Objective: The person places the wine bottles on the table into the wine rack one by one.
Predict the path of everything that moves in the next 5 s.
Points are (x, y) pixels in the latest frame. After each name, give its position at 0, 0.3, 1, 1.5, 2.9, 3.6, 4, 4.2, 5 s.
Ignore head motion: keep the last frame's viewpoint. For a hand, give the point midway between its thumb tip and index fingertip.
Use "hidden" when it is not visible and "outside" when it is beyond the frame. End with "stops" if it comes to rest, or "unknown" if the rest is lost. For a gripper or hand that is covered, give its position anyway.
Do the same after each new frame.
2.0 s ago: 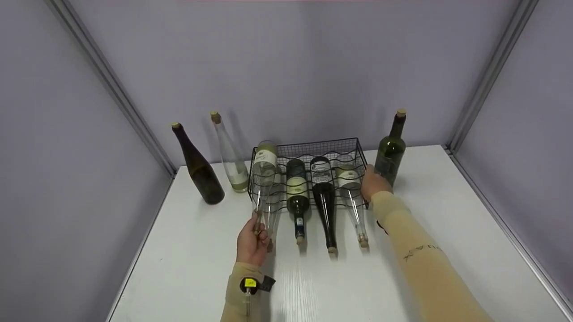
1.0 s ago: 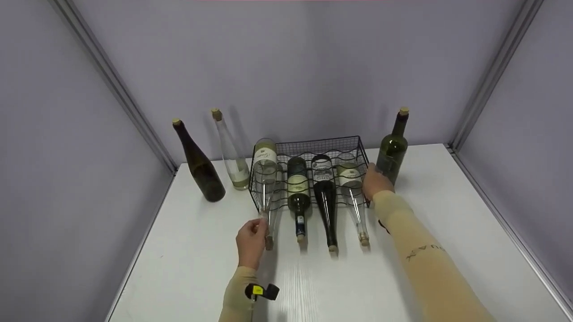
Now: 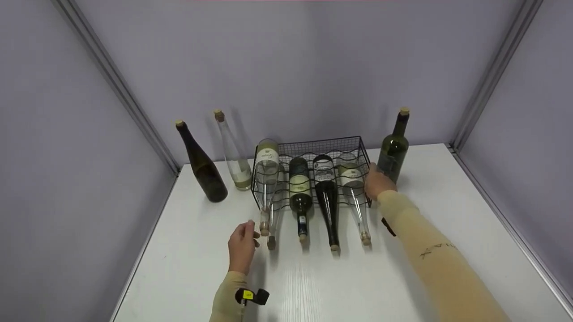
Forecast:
dark green wine bottle with grey and cream labels: (393, 152) (393, 152) (393, 152) (390, 155) (398, 170) (402, 190) (404, 203) (402, 207) (407, 210)
left hand: (251, 223) (235, 227) (231, 227) (241, 226) (237, 226) (236, 228) (237, 227) (244, 231) (276, 237)
right hand: (368, 170) (377, 165) (404, 122) (394, 125) (400, 146) (401, 166) (402, 179) (401, 182) (406, 185)

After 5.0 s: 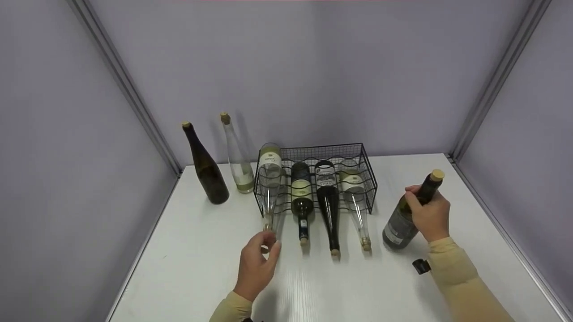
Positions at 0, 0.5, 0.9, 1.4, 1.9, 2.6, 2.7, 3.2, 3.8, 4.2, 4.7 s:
dark green wine bottle with grey and cream labels: (407, 216) (395, 207) (361, 206) (333, 215) (321, 225) (315, 220) (315, 219) (315, 214) (307, 192) (295, 175) (299, 171)
left hand: (278, 239) (309, 238) (326, 229) (328, 209) (315, 204) (307, 202) (305, 201) (307, 194) (306, 179) (294, 167) (297, 164)
right hand: (407, 191) (395, 193) (363, 193) (328, 213) (317, 229) (345, 226) (360, 209) (375, 169) (371, 175) stops

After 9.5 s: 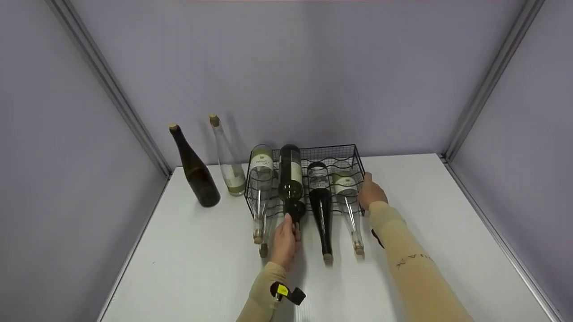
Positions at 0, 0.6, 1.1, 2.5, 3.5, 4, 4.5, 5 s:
left hand: (290, 221) (293, 221) (292, 222) (293, 224) (263, 220) (178, 145) (178, 137) (180, 139)

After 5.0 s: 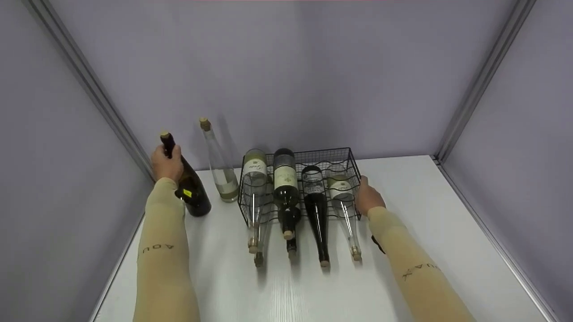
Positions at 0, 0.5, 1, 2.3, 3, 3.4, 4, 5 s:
tall tapered brown wine bottle: (189, 180) (189, 185) (193, 194) (200, 212) (199, 212) (198, 212) (201, 211) (215, 205)
left hand: (169, 145) (169, 150) (176, 160) (197, 194) (201, 202) (202, 209) (211, 227) (215, 234)
right hand: (359, 185) (359, 185) (359, 186) (360, 183) (360, 199) (358, 211) (363, 216) (380, 204)

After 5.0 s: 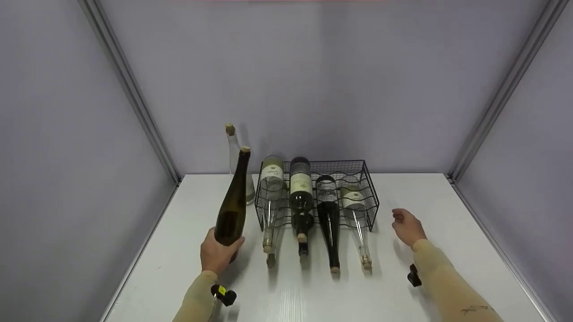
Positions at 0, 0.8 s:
tall tapered brown wine bottle: (234, 205) (261, 190)
left hand: (231, 233) (241, 215)
right hand: (392, 216) (377, 191)

